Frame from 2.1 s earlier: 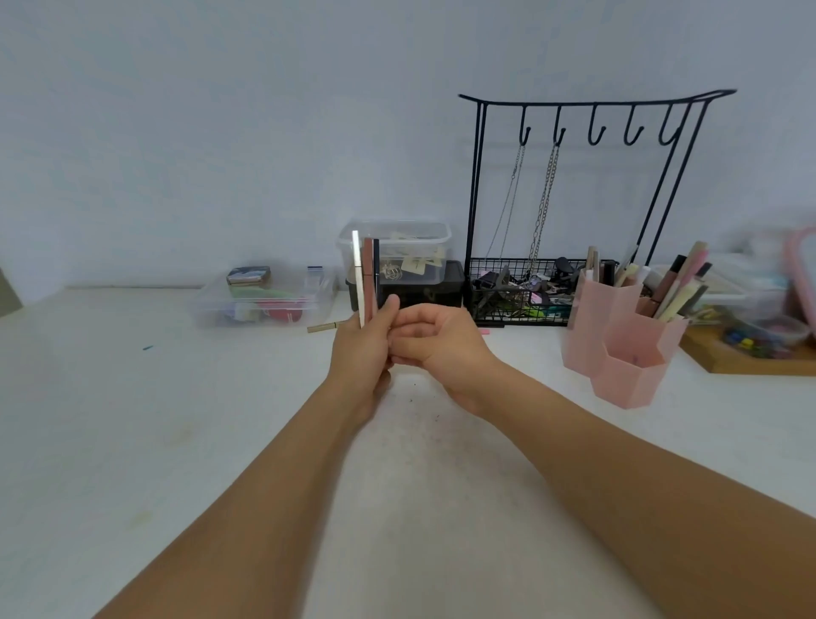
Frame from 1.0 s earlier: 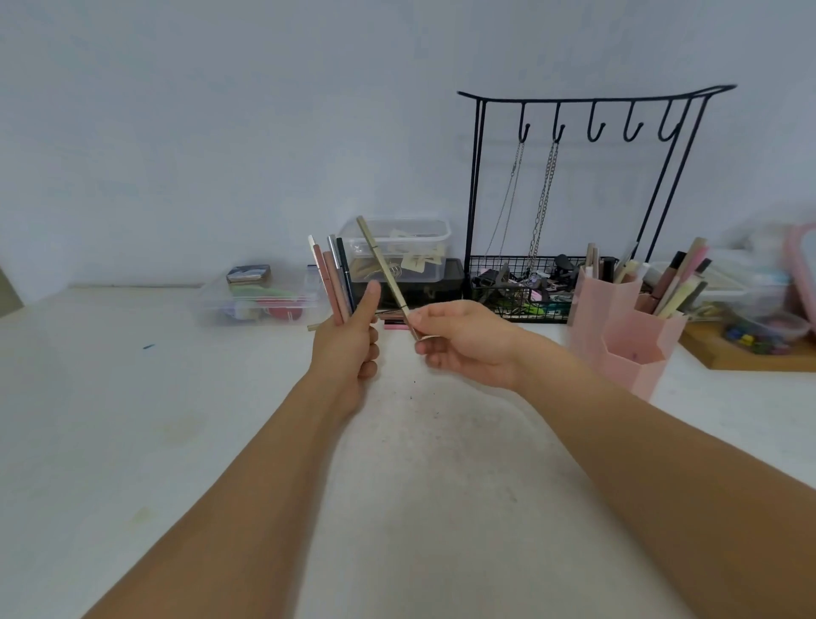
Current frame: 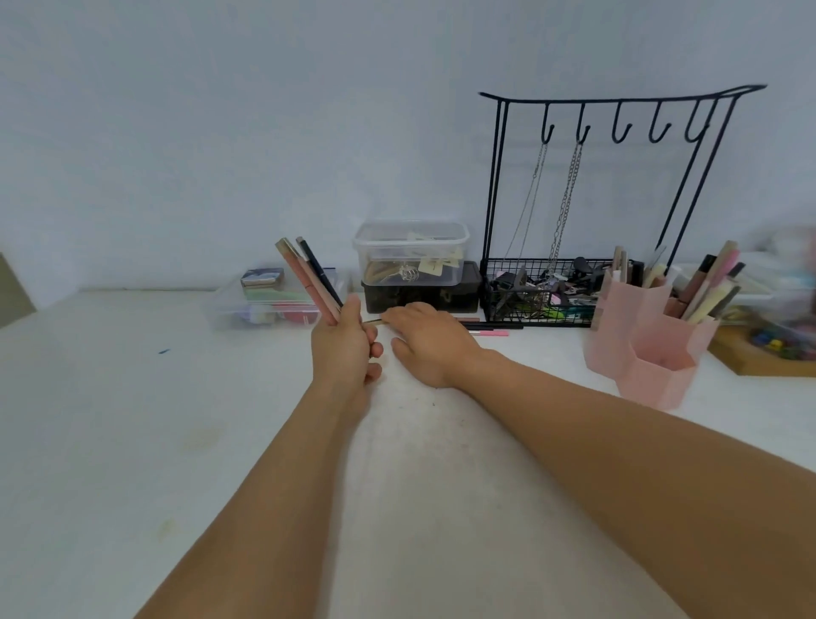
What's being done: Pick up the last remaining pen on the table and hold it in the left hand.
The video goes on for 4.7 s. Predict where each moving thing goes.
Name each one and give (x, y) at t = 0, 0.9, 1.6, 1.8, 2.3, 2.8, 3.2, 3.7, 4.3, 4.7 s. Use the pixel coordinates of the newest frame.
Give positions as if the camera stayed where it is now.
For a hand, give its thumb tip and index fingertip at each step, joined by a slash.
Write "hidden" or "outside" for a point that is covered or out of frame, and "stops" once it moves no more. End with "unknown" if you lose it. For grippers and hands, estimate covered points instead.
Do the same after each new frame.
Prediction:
bunch of pens: (318, 291) (391, 298) (391, 303) (394, 302) (421, 302) (420, 304) (385, 297) (396, 300) (417, 302) (423, 309)
pink and silver pen: (482, 333) (560, 371) (506, 368) (487, 328) (451, 299) (434, 306) (397, 295) (407, 296) (429, 292) (435, 295)
black pen: hidden (488, 354) (507, 357) (507, 357) (507, 357) (507, 357) (498, 356) (498, 360) (457, 312) (436, 320)
rose-pink pen: hidden (465, 349) (495, 349) stops
gold pen: (376, 323) hidden (482, 347) stops
left hand: (354, 297)/(358, 318) (432, 302)/(429, 331) (433, 315)/(425, 343) (439, 311)/(417, 340) (478, 330)/(458, 348) (465, 323)/(453, 339) (429, 312)/(416, 336) (441, 317)/(419, 341) (455, 296)/(459, 346) (467, 325)/(450, 341)
right hand: (396, 338)/(388, 314) (453, 353)/(464, 333) (514, 370)/(516, 368) (493, 329)/(498, 341) (451, 313)/(451, 318) (449, 317)/(450, 321) (528, 349)/(524, 343) (513, 355)/(506, 340) (456, 293)/(449, 290) (455, 298)/(454, 298)

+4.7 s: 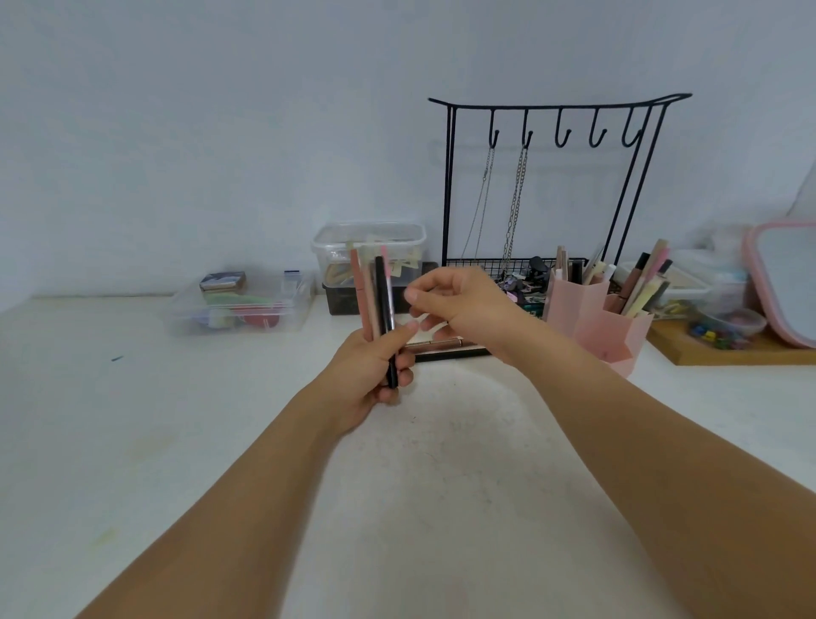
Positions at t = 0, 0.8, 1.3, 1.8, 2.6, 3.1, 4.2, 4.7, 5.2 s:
bunch of pens: (376, 310) (354, 302) (369, 300) (351, 300) (339, 304) (370, 306) (308, 300) (366, 301) (389, 304)
pink and silver pen: (389, 296) (369, 296) (387, 284) (349, 253) (329, 261) (376, 289) (306, 283) (365, 254) (389, 239)
black pen: (386, 320) (362, 307) (380, 300) hidden hidden hidden hidden hidden hidden
black pen: (459, 354) (452, 333) (399, 303) (361, 304) hidden hidden hidden hidden hidden
rose-pink pen: (440, 347) (440, 347) (440, 347) (440, 347) (441, 339) (410, 326) (321, 306) (381, 298) hidden
gold pen: (422, 343) (422, 343) (422, 343) (422, 343) (422, 343) (422, 343) (397, 354) (413, 314) (402, 302)
left hand: (420, 325)/(403, 341) (397, 309)/(370, 337) (404, 296)/(405, 340) (402, 310)/(384, 327) (385, 303)/(373, 328) (405, 296)/(404, 346) (352, 302)/(345, 322) (406, 296)/(394, 336) (440, 333)/(412, 345)
right hand: (407, 299)/(408, 299) (443, 325)/(444, 324) (397, 313)/(396, 305) (418, 301)/(413, 299) (466, 349)/(461, 347) (430, 311)/(421, 300) (439, 356)/(440, 357) (432, 283)/(426, 257) (388, 281)/(404, 246)

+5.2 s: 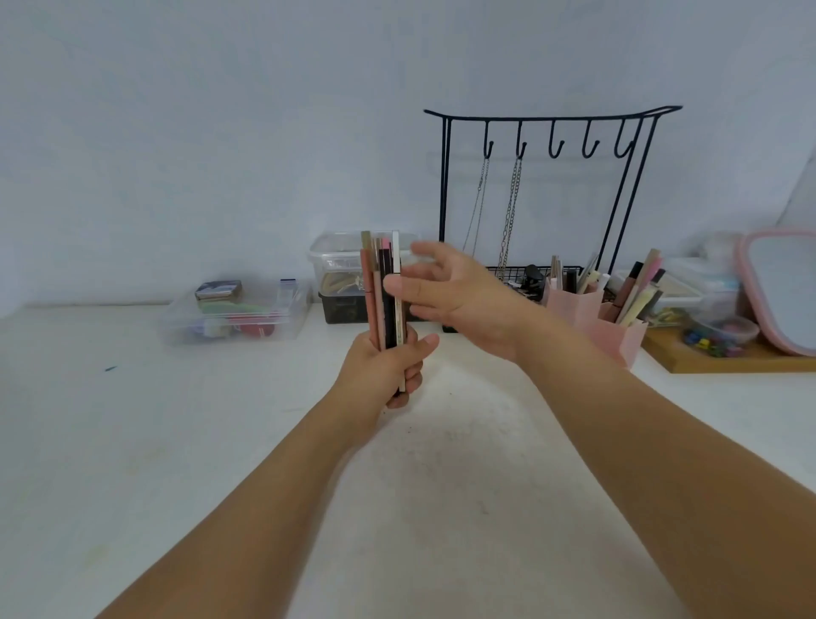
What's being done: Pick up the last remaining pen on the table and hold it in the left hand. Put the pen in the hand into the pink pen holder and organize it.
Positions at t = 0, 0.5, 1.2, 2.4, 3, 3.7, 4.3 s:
bunch of pens: (385, 313) (464, 327) (610, 373) (577, 339) (589, 345) (585, 336) (563, 305)
pink and silver pen: (385, 249) (471, 272) hidden hidden (626, 307) (608, 304) (581, 277)
pink pen holder: (593, 332) (593, 332) (593, 332) (553, 365) (557, 365) (549, 359) (537, 324)
left hand: (436, 343)/(408, 355) (490, 409)/(467, 364) (577, 339)/(524, 298) (533, 366)/(510, 322) (548, 365)/(510, 316) (558, 399)/(512, 311) (512, 350)/(497, 298)
right hand: (385, 291)/(400, 256) (426, 289)/(437, 324) (580, 328)/(590, 358) (553, 302)/(581, 282) (604, 291)/(677, 248) (528, 396)/(561, 324) (509, 358)/(546, 305)

